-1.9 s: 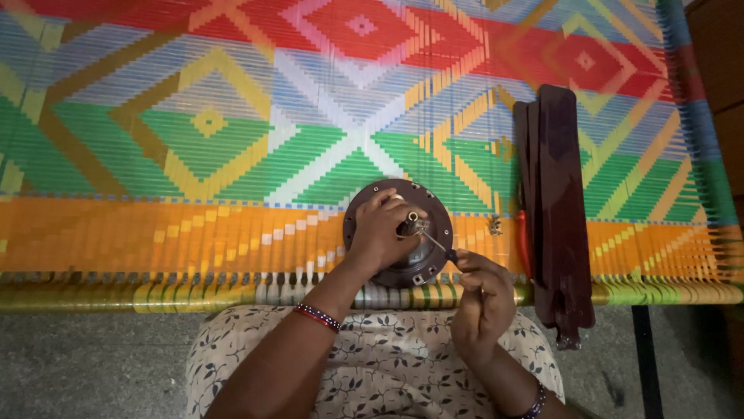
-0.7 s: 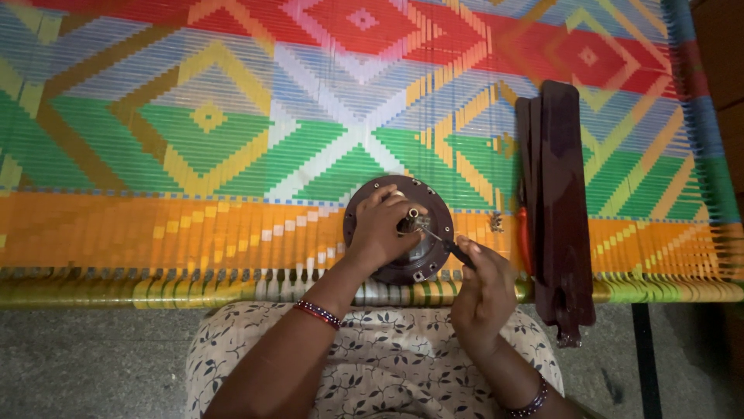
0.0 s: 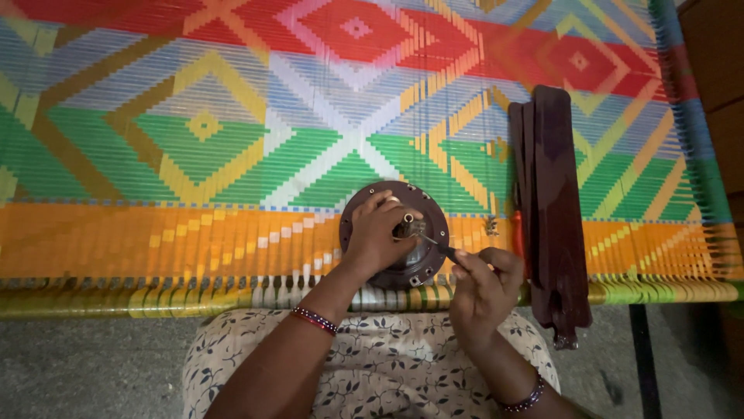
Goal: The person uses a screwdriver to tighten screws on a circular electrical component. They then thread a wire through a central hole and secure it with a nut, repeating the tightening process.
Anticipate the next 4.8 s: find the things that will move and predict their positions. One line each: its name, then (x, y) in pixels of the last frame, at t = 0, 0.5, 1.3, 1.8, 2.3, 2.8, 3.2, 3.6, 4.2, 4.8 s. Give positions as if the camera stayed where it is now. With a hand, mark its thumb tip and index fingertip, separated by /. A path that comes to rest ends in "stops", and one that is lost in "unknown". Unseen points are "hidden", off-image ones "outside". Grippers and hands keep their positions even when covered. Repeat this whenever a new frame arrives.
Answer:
black-handled screwdriver: (448, 251) (450, 250) (450, 248) (448, 249) (447, 246) (475, 239) (466, 243) (465, 242) (459, 246) (450, 255)
right hand: (458, 259)/(462, 249) (461, 267)/(466, 255) (471, 260)/(471, 258) (466, 257)/(459, 253) (455, 264)/(449, 252) (499, 253)/(510, 235) (490, 254)/(491, 243) (489, 253)/(489, 243) (478, 260)/(473, 252) (470, 270)/(459, 261)

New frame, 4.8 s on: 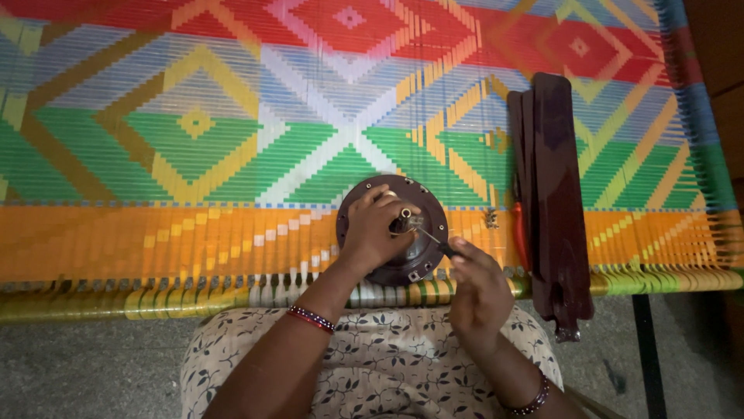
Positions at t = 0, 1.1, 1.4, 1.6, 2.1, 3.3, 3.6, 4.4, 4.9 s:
right hand: (467, 264)/(455, 255) (465, 261)/(459, 256) (463, 266)/(460, 261) (468, 264)/(469, 256) (465, 263)/(467, 260) (470, 257)/(468, 260) (462, 257)/(462, 250) (473, 252)/(465, 251) (461, 254)/(463, 242)

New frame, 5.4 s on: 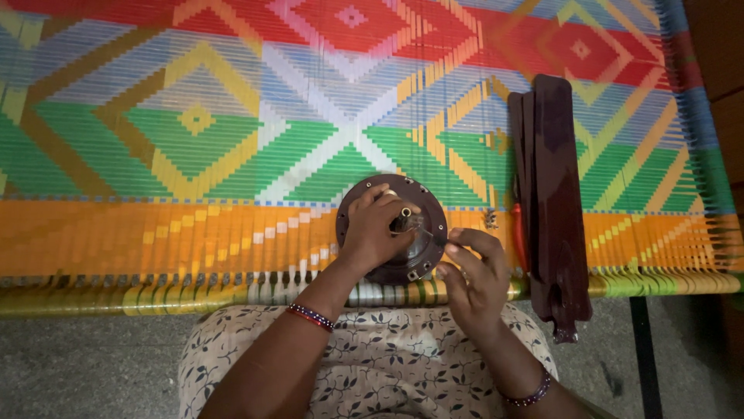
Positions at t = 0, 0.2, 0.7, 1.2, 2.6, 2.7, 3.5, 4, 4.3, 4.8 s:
black-handled screwdriver: (443, 242) (471, 234) (472, 231) (470, 235) (461, 239) (460, 239) (455, 243) stops
right hand: (441, 265)/(449, 250) (494, 247)/(504, 236) (496, 236)/(512, 228) (489, 245)/(501, 233) (478, 251)/(478, 251) (477, 253)/(473, 249) (480, 259)/(467, 248) (473, 259)/(461, 256) (479, 257)/(461, 249) (465, 266)/(459, 260)

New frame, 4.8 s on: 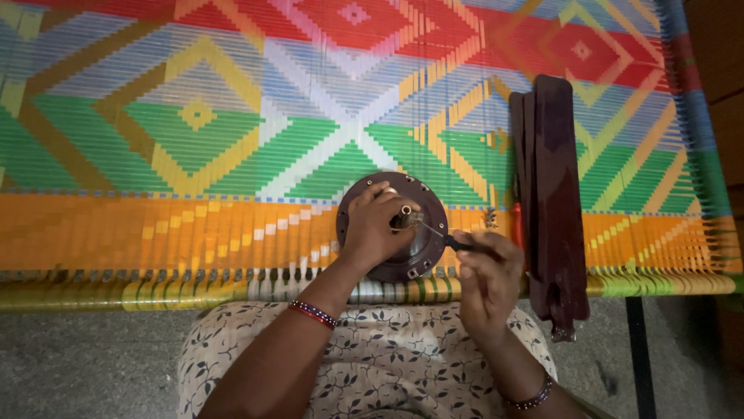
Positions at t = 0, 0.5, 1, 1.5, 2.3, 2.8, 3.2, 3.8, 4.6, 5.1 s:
right hand: (464, 266)/(459, 260) (486, 266)/(471, 260) (476, 269)/(466, 268) (472, 262)/(467, 257) (470, 262)/(460, 261) (475, 268)/(468, 268) (463, 266)/(458, 270) (459, 269)/(462, 271) (450, 271)/(456, 266) (474, 265)/(469, 259)

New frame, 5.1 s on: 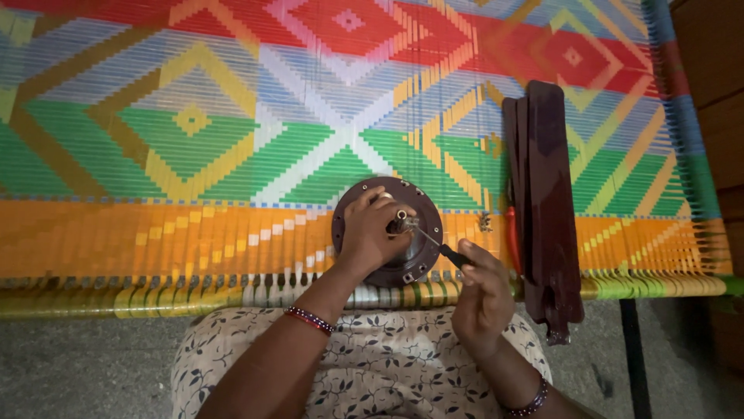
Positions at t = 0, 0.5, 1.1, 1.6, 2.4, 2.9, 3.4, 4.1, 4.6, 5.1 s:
black-handled screwdriver: (448, 253) (446, 254) (443, 253) (454, 244) (497, 212) (478, 234) (453, 230) hidden hidden hidden
small wire terminal block: (410, 223) (411, 224) (411, 225) (413, 224) (413, 234) (423, 232) (423, 232) (418, 229) (414, 231) (410, 230)
white cylindrical capacitor with wires: (385, 196) (385, 196) (384, 197) (387, 196) (387, 202) (383, 207) (378, 213) (368, 211) (363, 201) (363, 199)
left hand: (410, 235)/(411, 215) (411, 236)/(410, 215) (410, 237)/(409, 215) (412, 235)/(411, 215) (411, 239)/(412, 218) (406, 252)/(411, 214) (390, 231)/(382, 190) (389, 238)/(390, 229) stops
right hand: (468, 269)/(463, 263) (461, 269)/(462, 261) (451, 272)/(444, 266) (468, 260)/(469, 251) (537, 214)/(555, 199) (481, 243)/(497, 244) (455, 240)/(466, 233) (421, 226)/(414, 206) (409, 234)/(406, 211) (407, 232)/(402, 217)

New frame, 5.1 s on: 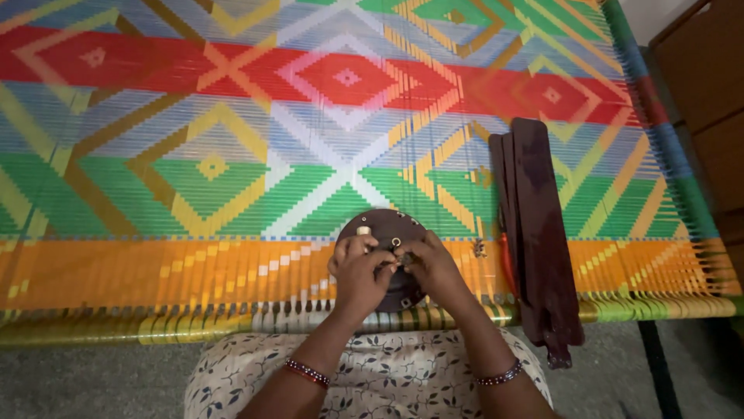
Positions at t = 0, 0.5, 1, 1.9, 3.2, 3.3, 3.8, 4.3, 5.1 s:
small wire terminal block: (402, 258) (402, 262) (423, 254) (434, 250) (436, 245) (433, 245) (435, 247) (431, 252) (436, 260)
left hand: (393, 268)/(392, 263) (391, 268)/(391, 264) (389, 270)/(391, 266) (353, 248)/(347, 231) (352, 260)/(367, 237) (358, 263)/(366, 241) (373, 272)/(369, 255) (375, 269)/(374, 258) (359, 259)/(363, 246)
right hand: (406, 263)/(400, 249) (406, 268)/(398, 254) (424, 259)/(418, 242) (439, 243)/(436, 226) (434, 252)/(432, 236) (434, 251)/(432, 236) (438, 253)/(436, 237) (430, 261)/(437, 245) (432, 269)/(438, 250)

